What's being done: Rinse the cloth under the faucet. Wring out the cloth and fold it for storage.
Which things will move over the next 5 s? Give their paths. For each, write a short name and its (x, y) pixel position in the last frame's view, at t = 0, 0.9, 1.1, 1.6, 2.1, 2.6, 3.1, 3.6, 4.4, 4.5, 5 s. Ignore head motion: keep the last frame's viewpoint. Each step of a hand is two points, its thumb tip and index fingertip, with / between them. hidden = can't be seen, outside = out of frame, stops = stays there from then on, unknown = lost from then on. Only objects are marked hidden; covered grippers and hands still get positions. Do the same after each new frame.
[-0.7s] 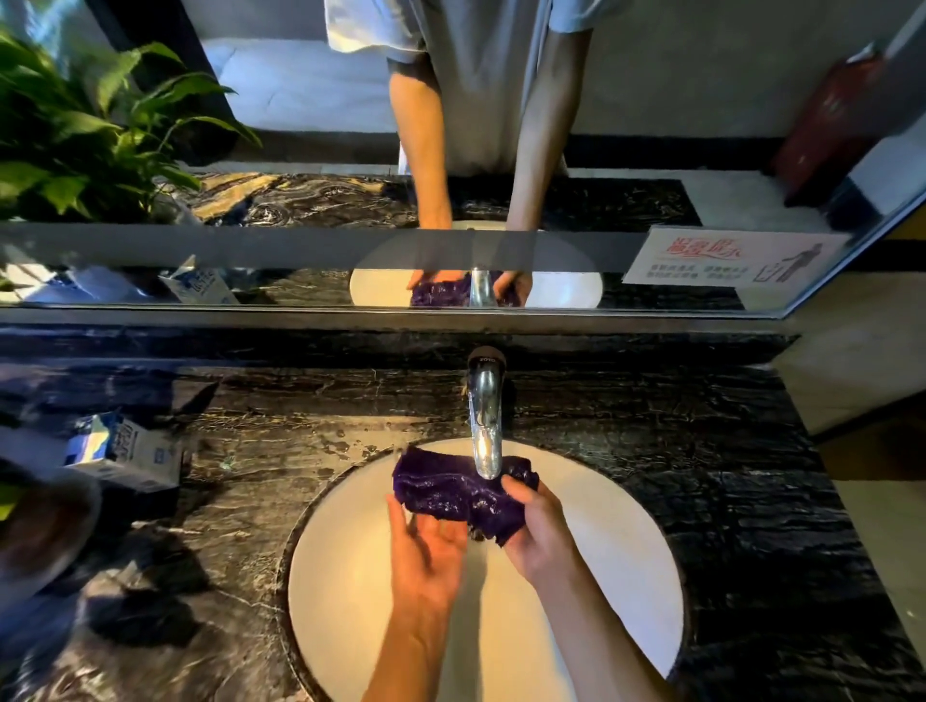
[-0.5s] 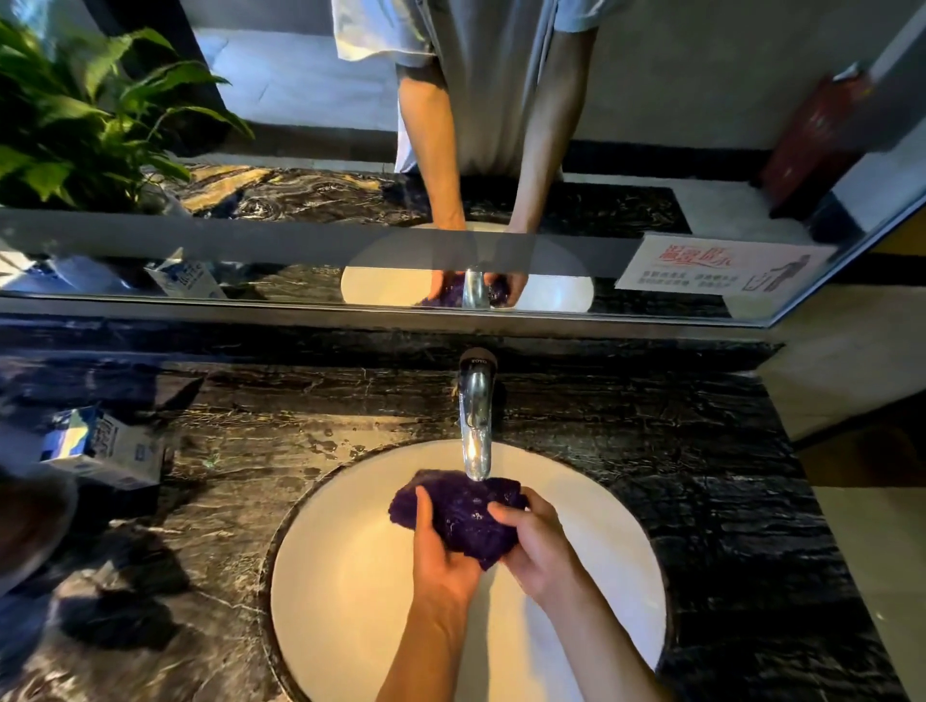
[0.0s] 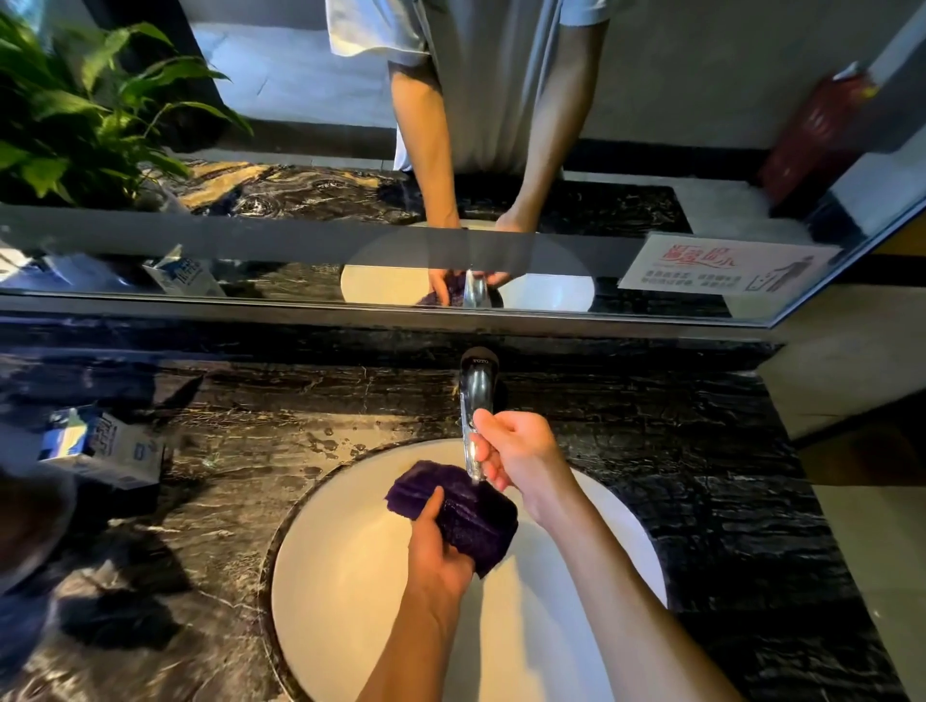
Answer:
purple cloth: (456, 511) (429, 545) (439, 554) (475, 594) (481, 590) (467, 603) (460, 575) (448, 571) (480, 617) (502, 619) outside
left hand: (450, 485)/(467, 486) (403, 529)/(387, 506) (421, 556)/(403, 522) (410, 557)/(422, 563) (529, 646)/(543, 616) (497, 607)/(486, 598) (472, 626)/(459, 593) (427, 584)/(444, 556) (428, 595)/(443, 575) (437, 587)/(460, 577) outside/(695, 654)
right hand: (477, 413)/(475, 445) (488, 538)/(480, 518) (477, 538)/(485, 502) (476, 540)/(473, 531) (443, 572)/(451, 566) (460, 550)/(468, 535) (448, 536)/(445, 541) (490, 533)/(458, 552) (559, 622)/(541, 610) (607, 612)/(583, 591) outside

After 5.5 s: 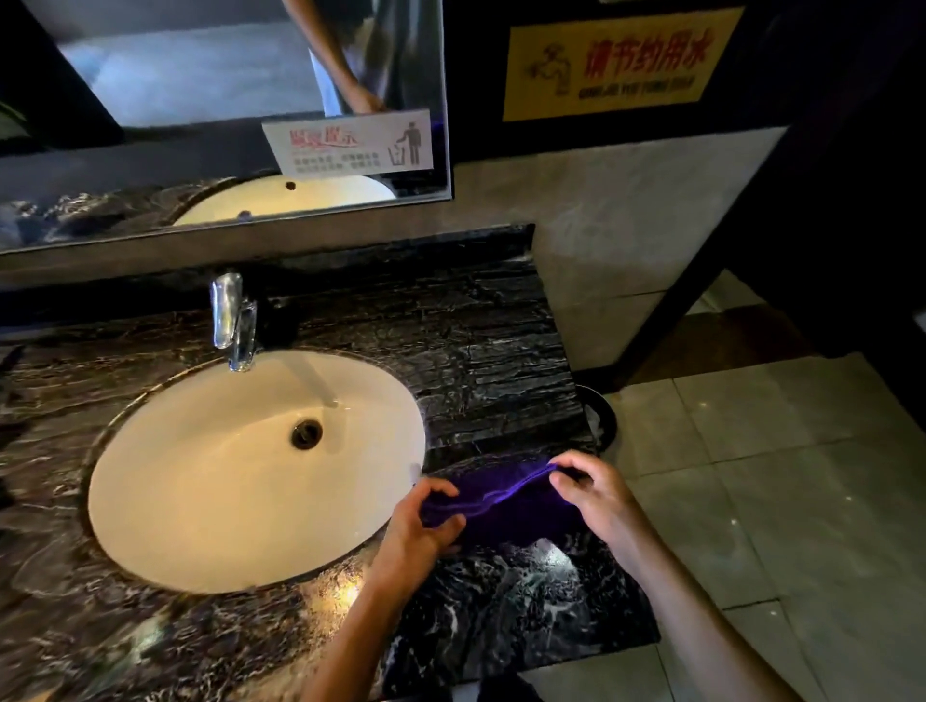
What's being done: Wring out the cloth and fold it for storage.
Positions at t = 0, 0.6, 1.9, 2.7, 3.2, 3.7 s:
purple cloth: (499, 504) (478, 257) (486, 396) (482, 367) (457, 317) (449, 310)
left hand: (459, 520)/(456, 499) (415, 286)/(420, 266) (434, 349)/(436, 365) (483, 395)/(467, 364) (454, 331)/(438, 309) (444, 317)/(428, 295)
right hand: (551, 477)/(544, 473) (571, 254)/(565, 236) (538, 344)/(534, 345) (496, 390)/(502, 358) (470, 329)/(474, 303) (456, 314)/(464, 289)

